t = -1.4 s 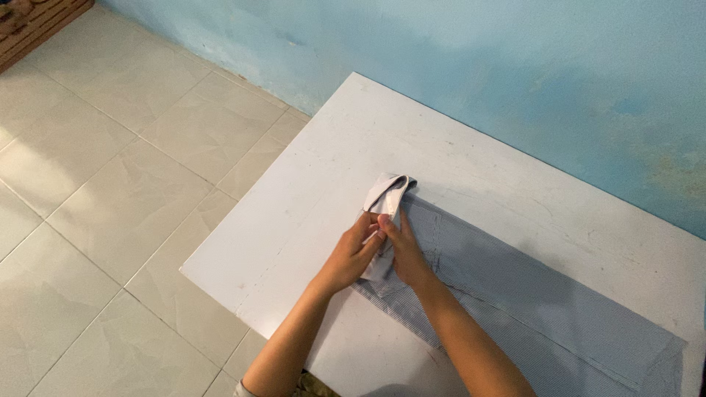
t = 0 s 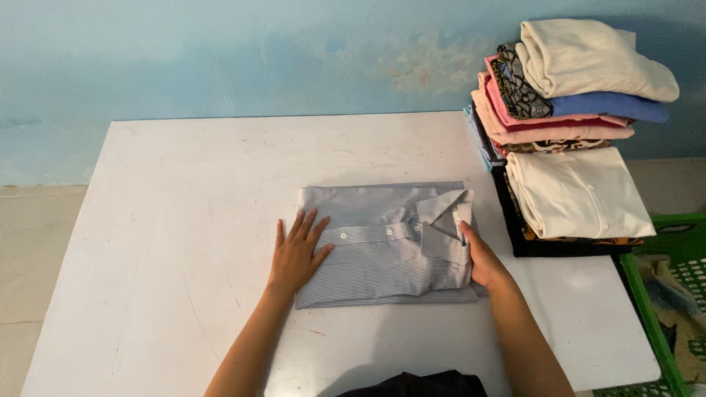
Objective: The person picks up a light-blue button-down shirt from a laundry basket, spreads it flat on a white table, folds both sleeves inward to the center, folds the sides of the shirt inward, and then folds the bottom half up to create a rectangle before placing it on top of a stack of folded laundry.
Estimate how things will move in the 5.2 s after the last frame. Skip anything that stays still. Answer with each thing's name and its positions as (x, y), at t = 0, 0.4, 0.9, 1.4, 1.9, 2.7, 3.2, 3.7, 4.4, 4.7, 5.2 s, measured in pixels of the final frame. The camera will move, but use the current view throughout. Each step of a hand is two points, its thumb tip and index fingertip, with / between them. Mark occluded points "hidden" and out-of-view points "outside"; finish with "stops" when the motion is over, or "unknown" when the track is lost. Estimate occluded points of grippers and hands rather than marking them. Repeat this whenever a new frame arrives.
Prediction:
light-blue striped button-down shirt: (385, 245) (382, 245) (385, 248) (383, 251) (385, 245) (377, 239) (374, 239) (418, 235) (428, 240) (428, 241) (419, 254)
left hand: (333, 246)/(324, 217) (338, 288)/(323, 232) (307, 210)/(302, 199) (300, 186)/(295, 187) (301, 188)/(290, 179) (290, 232)/(267, 232) (297, 226)/(289, 219) (415, 211)/(398, 173) (465, 232)/(466, 196) (440, 217)/(433, 195) (359, 228)/(350, 225)
right hand: (467, 228)/(454, 233) (453, 280)/(474, 226) (462, 206)/(470, 193) (442, 188)/(449, 185) (456, 176)/(461, 159) (382, 228)/(397, 195) (377, 240)/(396, 198) (465, 218)/(460, 217) (464, 224)/(464, 228) (464, 228)/(467, 230) (471, 221)/(470, 205)

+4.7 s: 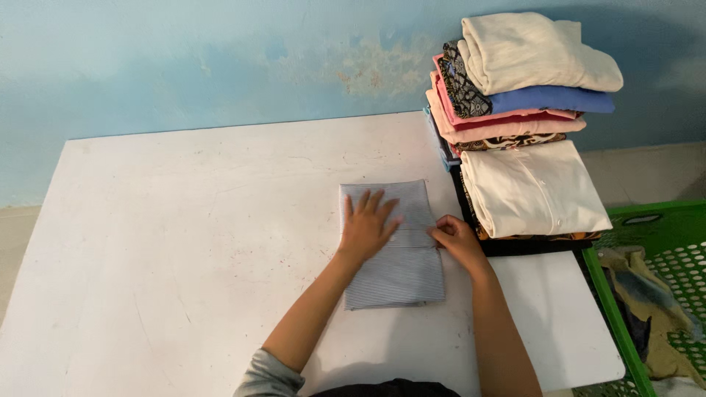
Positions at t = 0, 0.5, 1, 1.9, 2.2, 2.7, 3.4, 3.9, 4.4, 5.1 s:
light-blue striped button-down shirt: (392, 245) (380, 259) (371, 270) (371, 266) (371, 271) (379, 273) (559, 192) (544, 190) (550, 189) (570, 189)
left hand: (399, 221)/(394, 199) (319, 235)/(311, 232) (313, 223)/(306, 237) (359, 246)/(341, 217) (321, 244)/(300, 226) (333, 264)/(322, 252) (483, 191)/(481, 151) (492, 189)/(482, 161) (485, 204)/(478, 173) (610, 322)/(642, 317)
right hand: (428, 231)/(432, 232) (430, 224)/(431, 208) (419, 222)/(426, 225) (381, 244)/(396, 217) (408, 244)/(433, 221) (418, 253)/(430, 253) (631, 173)/(667, 143) (588, 168)/(609, 147) (513, 180)/(520, 162) (642, 352)/(651, 345)

